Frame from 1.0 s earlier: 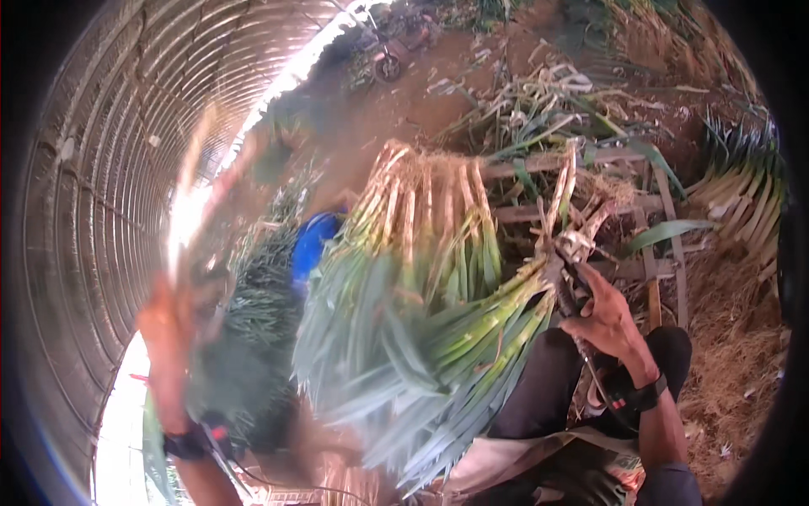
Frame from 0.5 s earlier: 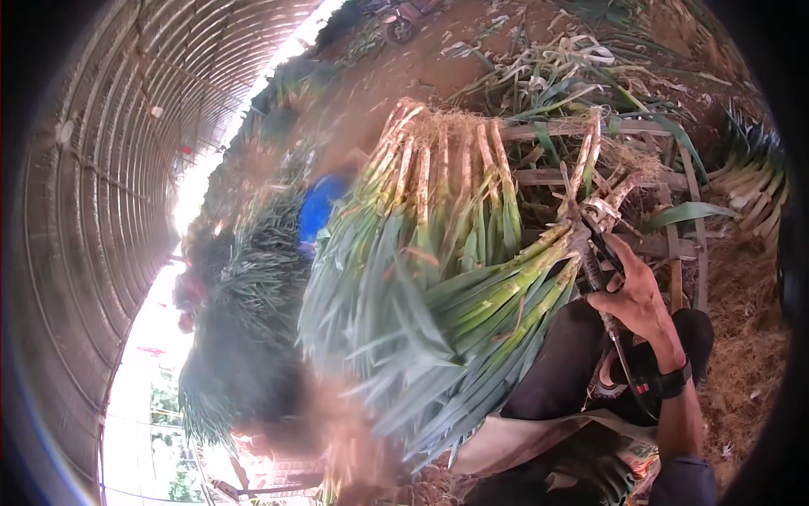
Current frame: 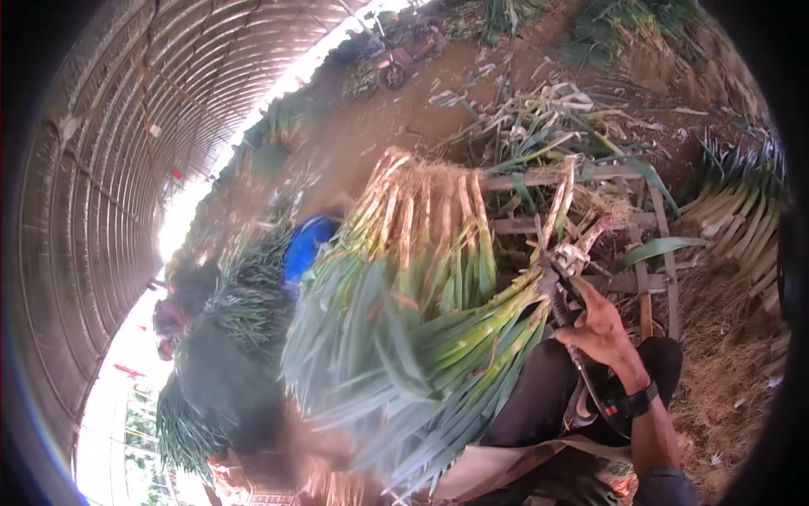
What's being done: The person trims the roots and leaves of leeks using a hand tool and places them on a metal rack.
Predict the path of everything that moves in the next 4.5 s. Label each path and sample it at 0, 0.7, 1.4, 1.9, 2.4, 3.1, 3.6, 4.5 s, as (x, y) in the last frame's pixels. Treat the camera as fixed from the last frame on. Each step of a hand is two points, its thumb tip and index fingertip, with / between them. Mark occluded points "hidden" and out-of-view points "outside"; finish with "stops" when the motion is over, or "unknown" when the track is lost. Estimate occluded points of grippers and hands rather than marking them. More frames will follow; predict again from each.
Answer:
dark hand tool with metal tip: (557, 297) (582, 306) (602, 289) (591, 308) (588, 335) (574, 353) (586, 320) (598, 327)
small bunch of leeks with roots: (508, 314) (525, 293) (517, 267) (510, 269) (510, 276) (510, 267) stops
single long leek: hidden hidden (539, 303) (540, 305) (540, 305) (544, 304) (551, 299) (555, 285)
left hand: (315, 432)/(304, 425) (509, 329)/(497, 301) (503, 295)/(492, 278) (492, 278)/(483, 271) (520, 324)/(519, 306) (537, 350)/(525, 329) (544, 344)/(537, 328) (558, 324)/(546, 309)
right hand: (564, 340)/(575, 280) (579, 344)/(594, 299) (596, 324)/(609, 285) (590, 341)/(605, 304) (595, 377)/(605, 346) (577, 396)/(592, 363) (586, 354)/(608, 332) (601, 360)/(617, 329)

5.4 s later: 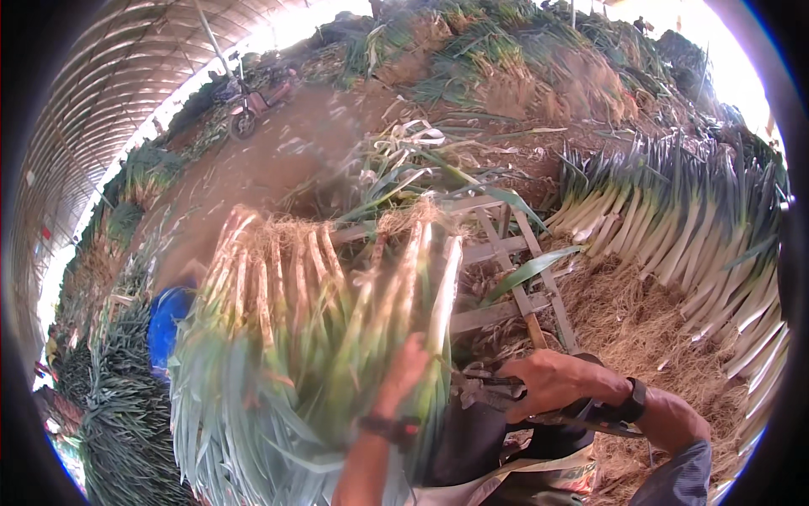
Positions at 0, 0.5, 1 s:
dark hand tool with metal tip: (487, 386) (486, 343) (480, 299)
single long leek: (436, 336) (437, 333) (453, 333)
left hand: (435, 353)/(423, 339) (432, 356)/(426, 343) (439, 361)/(441, 357)
right hand: (512, 422)/(505, 382) (497, 376)/(502, 343) (489, 330)/(502, 304)

